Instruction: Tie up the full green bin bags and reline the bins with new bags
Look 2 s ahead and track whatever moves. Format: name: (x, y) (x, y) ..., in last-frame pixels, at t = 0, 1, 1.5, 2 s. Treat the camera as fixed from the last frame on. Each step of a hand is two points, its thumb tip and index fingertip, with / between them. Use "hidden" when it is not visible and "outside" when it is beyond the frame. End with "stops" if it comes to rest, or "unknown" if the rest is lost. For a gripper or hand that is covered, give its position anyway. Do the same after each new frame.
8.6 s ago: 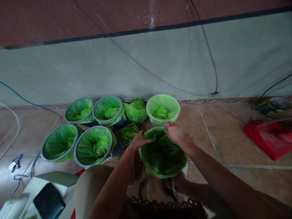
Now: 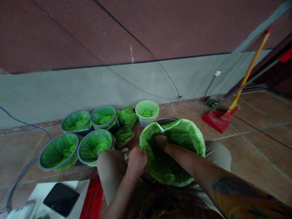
green bin bag: (172, 152) (172, 153) (153, 139) (152, 136)
round grey-purple bin: (172, 151) (172, 152) (154, 139) (152, 136)
left hand: (143, 148)/(145, 151) (143, 148)/(145, 151) (141, 140)/(142, 142) (143, 137)/(141, 137)

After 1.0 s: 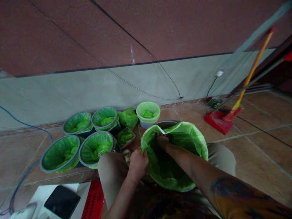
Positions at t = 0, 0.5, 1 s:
green bin bag: (174, 156) (155, 141) (153, 137)
round grey-purple bin: (174, 155) (155, 141) (153, 137)
left hand: (144, 151)/(146, 154) (142, 142)/(143, 144) (144, 138)/(142, 139)

